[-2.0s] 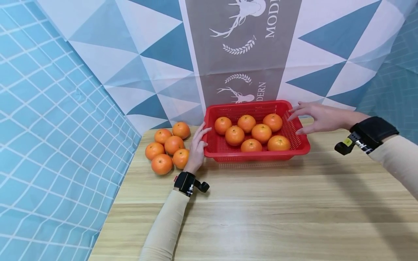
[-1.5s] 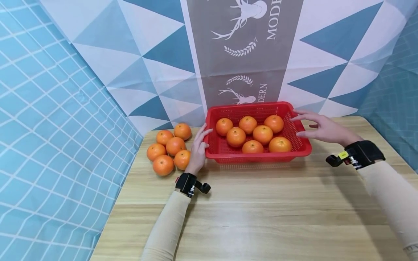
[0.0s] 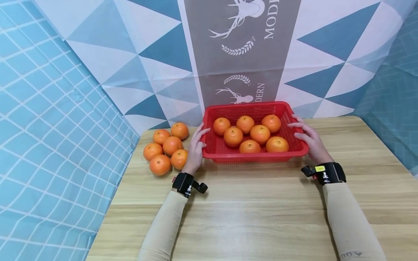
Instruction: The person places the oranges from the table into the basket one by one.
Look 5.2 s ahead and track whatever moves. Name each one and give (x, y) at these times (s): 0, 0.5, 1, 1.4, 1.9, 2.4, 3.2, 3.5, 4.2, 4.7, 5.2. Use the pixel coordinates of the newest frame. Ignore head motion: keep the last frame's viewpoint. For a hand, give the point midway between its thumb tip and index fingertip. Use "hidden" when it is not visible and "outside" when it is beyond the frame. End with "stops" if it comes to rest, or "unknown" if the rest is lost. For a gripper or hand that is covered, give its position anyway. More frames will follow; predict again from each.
orange: (180, 159) (180, 159) (180, 159) (180, 159) (183, 160) (183, 160) (183, 142) (190, 136) (217, 130) (222, 138) (223, 145)
left hand: (202, 137) (202, 132) (187, 126) (182, 148) (182, 158) (182, 158) (178, 141) (186, 136) (215, 128) (221, 138) (222, 148)

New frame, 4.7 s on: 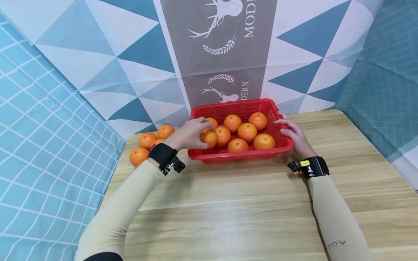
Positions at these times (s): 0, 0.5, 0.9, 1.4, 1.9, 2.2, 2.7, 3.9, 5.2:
orange: (208, 138) (210, 145) stops
left hand: (207, 139) (210, 148) (210, 151) (210, 151) (210, 148) (206, 140) (196, 129) (164, 124) (169, 132)

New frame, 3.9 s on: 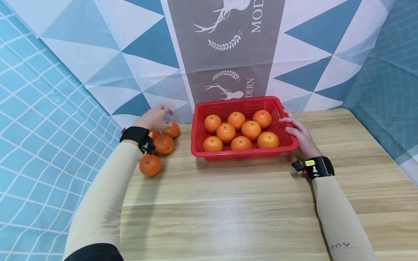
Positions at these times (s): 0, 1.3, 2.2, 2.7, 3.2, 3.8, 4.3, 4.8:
orange: (171, 130) (172, 130) (173, 130) (170, 118) (167, 115) (181, 107) (197, 102) (214, 101)
left hand: (167, 120) (172, 128) (174, 129) (169, 118) (167, 113) (181, 105) (197, 100) (216, 98)

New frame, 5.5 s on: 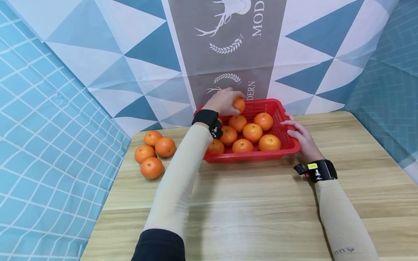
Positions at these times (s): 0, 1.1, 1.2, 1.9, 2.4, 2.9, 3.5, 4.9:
orange: (237, 105) (253, 109) (253, 109) (254, 112) (251, 111) stops
left hand: (239, 104) (257, 107) (256, 109) (257, 112) (256, 105) (248, 101) (220, 99) (153, 120)

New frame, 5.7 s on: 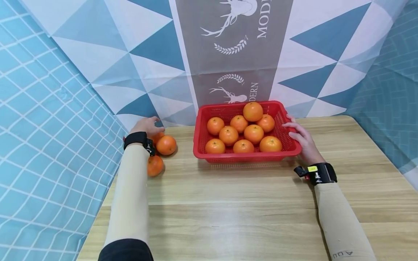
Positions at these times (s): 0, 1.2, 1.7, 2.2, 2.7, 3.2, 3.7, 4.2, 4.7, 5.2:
orange: (155, 136) (155, 135) (155, 135) (157, 134) (156, 126) (156, 120) (167, 113) (186, 107) (208, 105) (219, 107)
left hand: (156, 124) (155, 132) (156, 132) (156, 129) (157, 121) (157, 114) (168, 107) (188, 101) (210, 102) (221, 104)

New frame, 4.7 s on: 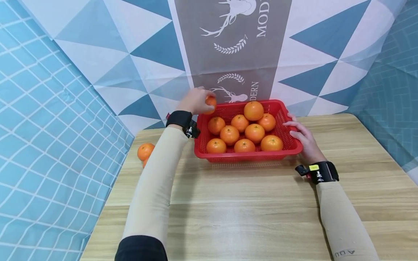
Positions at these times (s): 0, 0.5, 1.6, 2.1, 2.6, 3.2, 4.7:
orange: (208, 104) (219, 106) (228, 113) stops
left hand: (211, 102) (222, 103) (231, 110) (233, 113) (233, 110) (232, 110) (211, 100)

